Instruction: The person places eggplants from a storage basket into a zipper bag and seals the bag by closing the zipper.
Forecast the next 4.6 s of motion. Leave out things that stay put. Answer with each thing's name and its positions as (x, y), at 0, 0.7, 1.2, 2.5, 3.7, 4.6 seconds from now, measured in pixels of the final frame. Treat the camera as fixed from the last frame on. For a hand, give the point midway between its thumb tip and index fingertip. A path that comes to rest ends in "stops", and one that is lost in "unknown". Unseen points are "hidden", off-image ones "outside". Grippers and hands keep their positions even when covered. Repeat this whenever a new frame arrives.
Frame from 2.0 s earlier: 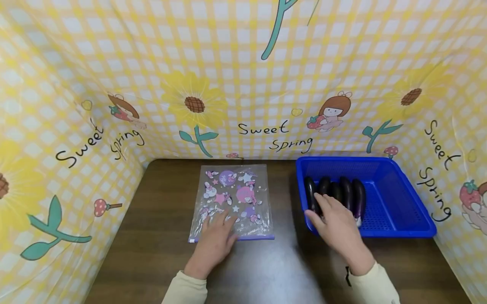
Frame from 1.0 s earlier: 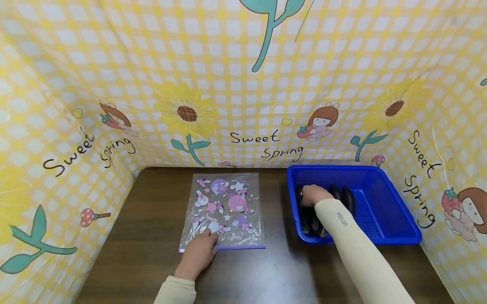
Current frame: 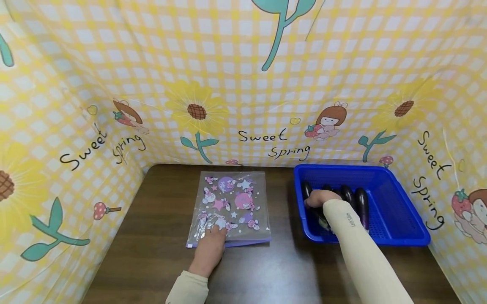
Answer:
dark purple eggplant: (314, 205) (318, 199) (314, 203) (253, 269) (256, 256) (253, 239)
right hand: (301, 205) (304, 188) (302, 197) (245, 267) (250, 257) (246, 253)

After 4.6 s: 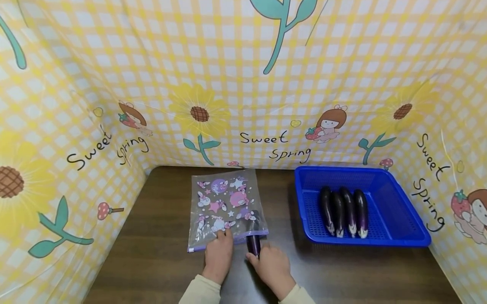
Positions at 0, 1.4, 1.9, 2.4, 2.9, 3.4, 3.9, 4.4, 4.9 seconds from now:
dark purple eggplant: (254, 240) (255, 216) (254, 211) stops
dark purple eggplant: (327, 210) (327, 210) (327, 210) (327, 210) (327, 210) (327, 210) (327, 210) (327, 210) (316, 209)
right hand: (247, 254) (250, 244) (254, 243) (255, 237) (264, 222) (293, 195) (305, 184) (313, 198) (310, 202)

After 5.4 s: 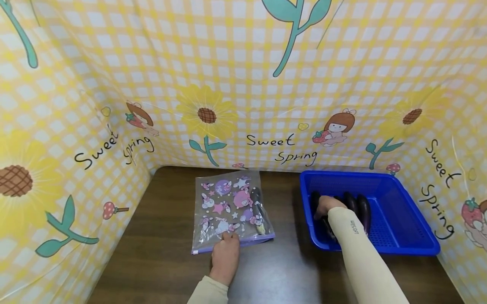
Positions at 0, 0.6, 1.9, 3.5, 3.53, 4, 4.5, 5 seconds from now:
dark purple eggplant: (322, 215) (326, 210) (293, 235) (258, 241) (258, 242) (261, 244) (254, 230) (250, 219)
right hand: (309, 212) (310, 207) (279, 236) (250, 246) (251, 247) (262, 259) (254, 251) (249, 242)

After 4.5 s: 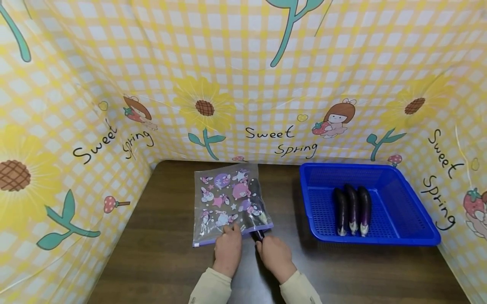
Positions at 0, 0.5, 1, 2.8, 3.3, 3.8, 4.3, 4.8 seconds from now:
dark purple eggplant: (253, 223) (250, 213) (250, 210) stops
dark purple eggplant: (340, 210) (340, 210) (340, 210) (341, 211) (337, 209) (338, 201) (334, 197) (323, 199)
right hand: (254, 243) (249, 236) (253, 234) (327, 201) (323, 210) (322, 200) (315, 189) (307, 193)

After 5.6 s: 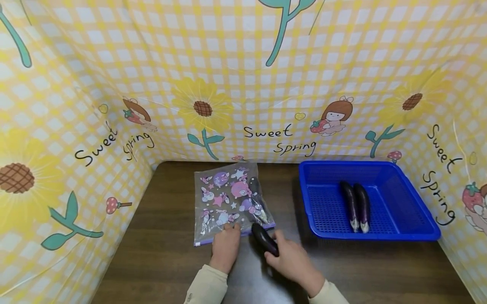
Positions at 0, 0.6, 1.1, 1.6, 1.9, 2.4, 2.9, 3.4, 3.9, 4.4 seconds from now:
dark purple eggplant: (271, 247) (256, 249) (251, 235) (253, 236) (252, 237) (244, 226) (239, 214) stops
right hand: (260, 243) (246, 245) (243, 239) (253, 245) (257, 252) (246, 244) (242, 235) (244, 234) (246, 234) (260, 224)

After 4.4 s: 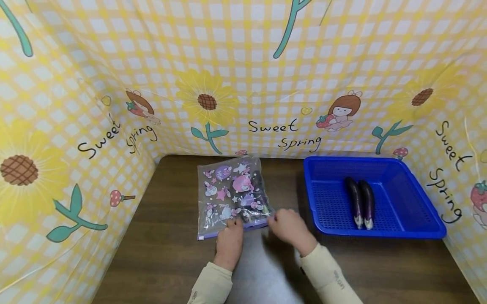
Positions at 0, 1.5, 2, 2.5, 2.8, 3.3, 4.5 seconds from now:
dark purple eggplant: (354, 201) (347, 204) (348, 202) (346, 194) (333, 198) (274, 241) (243, 231)
right hand: (264, 220) (332, 205) (331, 206) (325, 187) (316, 194) (260, 238) (237, 234)

